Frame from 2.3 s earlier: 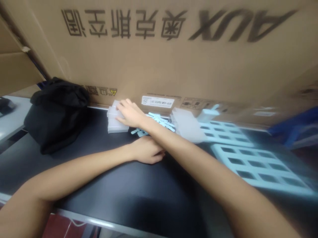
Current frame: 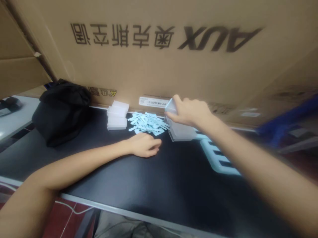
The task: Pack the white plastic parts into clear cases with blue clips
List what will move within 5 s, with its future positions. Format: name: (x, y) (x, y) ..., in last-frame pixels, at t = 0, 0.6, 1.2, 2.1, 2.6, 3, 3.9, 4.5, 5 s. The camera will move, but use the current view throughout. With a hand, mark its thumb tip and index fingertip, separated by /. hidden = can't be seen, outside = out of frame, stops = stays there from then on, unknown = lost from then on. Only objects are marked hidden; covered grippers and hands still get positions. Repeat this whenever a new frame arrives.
clear plastic case: (172, 108) (164, 109) (116, 116) (118, 116) hidden hidden hidden hidden hidden
stack of small clear cases: (118, 116) (118, 116) (118, 116) (120, 116) (125, 116) stops
stack of frosted clear cases: (181, 130) (181, 130) (181, 130) (183, 125) (173, 124) (165, 123) (163, 123) (169, 126) (169, 123)
pile of blue sticks and lids: (148, 123) (148, 123) (148, 123) (148, 123) (155, 125) (151, 126) (143, 130) (145, 129) (147, 130)
left hand: (156, 150)/(154, 149) (157, 150)/(154, 149) (157, 147)/(164, 142) (116, 123)/(116, 107) (130, 130)/(137, 120) (136, 136)/(148, 127) (159, 149)/(158, 149) (157, 148)/(156, 144) (159, 158)/(162, 159)
right hand: (165, 112)/(174, 102) (155, 113)/(167, 102) (114, 124)/(115, 117) (183, 142)/(185, 116) (169, 138)/(169, 118) (159, 134)/(162, 117) (160, 131)/(166, 120) (163, 137)/(171, 126) (169, 122)/(174, 118)

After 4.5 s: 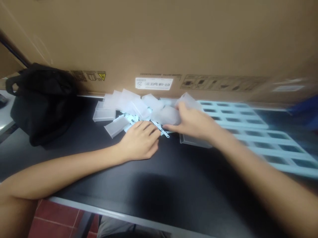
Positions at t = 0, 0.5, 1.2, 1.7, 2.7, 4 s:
stack of frosted clear cases: (171, 114) (170, 111) (174, 108) (176, 107) (182, 99) (199, 106)
left hand: (157, 140)/(156, 136) (160, 153)/(163, 154) (154, 146)/(159, 142) (158, 149)/(177, 146) (155, 141)/(158, 126) (119, 140)/(112, 118)
right hand: (164, 127)/(174, 113) (172, 108)/(178, 103) (175, 110)/(173, 108) (171, 113)/(170, 105) (188, 93)/(191, 100) (200, 120)/(208, 116)

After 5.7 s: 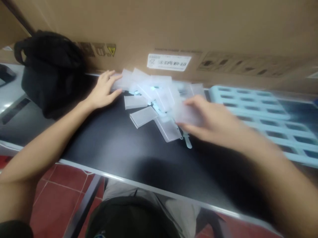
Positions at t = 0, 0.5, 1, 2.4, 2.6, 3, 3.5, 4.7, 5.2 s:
clear plastic case: (188, 115) (188, 119) (182, 119) (205, 110) (196, 113) (189, 117) (189, 120) (171, 123) (169, 112)
blue slotted lid: hidden hidden hidden (170, 132) (169, 129) (168, 127) (171, 130) (166, 130) (154, 112)
blue plastic stick: hidden hidden (204, 136) (204, 136) (204, 136) (204, 136) (204, 136) hidden (192, 127)
left hand: (123, 92)/(122, 78) (167, 147)/(177, 133) (152, 127)/(156, 121) (163, 134)/(167, 127) (164, 133)/(165, 124) (165, 132)/(161, 123) (168, 135)/(164, 126) (168, 134)/(163, 125) (167, 120)/(166, 106)
right hand: (178, 124)/(179, 108) (191, 125)/(184, 113) (187, 126)/(179, 114) (205, 119)/(208, 102) (199, 123)/(204, 99) (199, 123)/(192, 102) (200, 124)/(189, 104) (179, 130)/(175, 124) (195, 133)/(196, 130)

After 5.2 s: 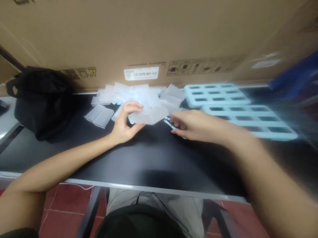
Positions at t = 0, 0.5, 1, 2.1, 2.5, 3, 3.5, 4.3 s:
clear plastic case: (148, 116) (148, 117) (154, 127) (160, 119) (215, 87) (205, 78) (198, 82) (192, 82)
blue slotted lid: (132, 119) (136, 119) (154, 121) (157, 114) (218, 79) (207, 71) (202, 75) (199, 75)
blue plastic stick: (171, 126) (166, 118) (195, 106) (163, 109) (225, 74) (215, 66) (209, 69) (205, 68)
left hand: (145, 124)/(141, 112) (144, 127)/(135, 117) (155, 133)/(153, 123) (154, 134)/(147, 128) (152, 132)/(149, 130) (151, 132)/(149, 132) (150, 133)/(150, 133) (151, 132)/(157, 123)
right hand: (174, 130)/(175, 127) (176, 129)/(171, 119) (181, 110)/(184, 97) (149, 124)/(160, 113) (203, 85)/(220, 71) (195, 77)/(210, 71) (190, 86)/(208, 76) (186, 96)/(192, 82)

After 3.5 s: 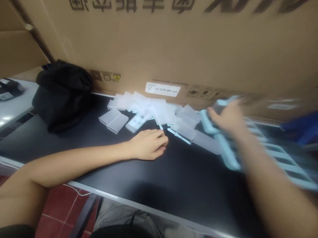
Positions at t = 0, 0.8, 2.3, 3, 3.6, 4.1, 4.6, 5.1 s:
clear plastic case: (185, 130) (185, 130) (180, 153) (192, 140) (178, 142) (174, 144) (168, 143) (171, 137)
blue slotted lid: hidden hidden hidden (168, 151) (167, 149) (166, 150) (162, 148) (159, 141)
left hand: (163, 148)/(162, 147) (164, 147)/(171, 139) (158, 145)/(158, 143) (165, 155)/(166, 145) (166, 155)/(165, 141) (165, 154)/(164, 144) (165, 152)/(163, 144) (165, 147)/(162, 139)
right hand: (207, 109)/(227, 103) (206, 118)/(212, 107) (184, 163)/(183, 157) (193, 146)/(194, 142) (182, 147)/(176, 135) (178, 148)/(170, 136) (175, 148)/(166, 137) (177, 143)/(168, 127)

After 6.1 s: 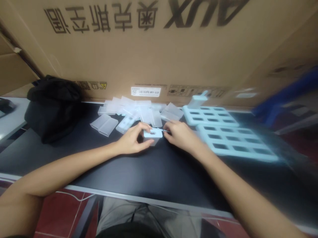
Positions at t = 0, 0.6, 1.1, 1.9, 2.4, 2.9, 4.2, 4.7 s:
clear plastic case: (152, 139) (154, 140) (153, 140) (151, 134) (159, 130) hidden (209, 104) (209, 105)
blue slotted lid: (153, 133) (155, 133) (154, 134) (150, 128) (159, 125) hidden (214, 97) (213, 99)
blue plastic stick: (163, 130) (164, 130) (168, 125) (150, 125) (162, 122) hidden (221, 92) (220, 94)
left hand: (152, 143)/(148, 134) (152, 145)/(149, 131) (151, 147)/(150, 132) (147, 140)/(146, 126) (148, 140)/(148, 127) (150, 143)/(152, 138) (150, 145)/(152, 146) (150, 146)/(151, 146)
right hand: (166, 131)/(164, 131) (166, 131)/(166, 134) (160, 130)/(164, 130) (147, 136)/(153, 121) (156, 130)/(161, 115) unknown

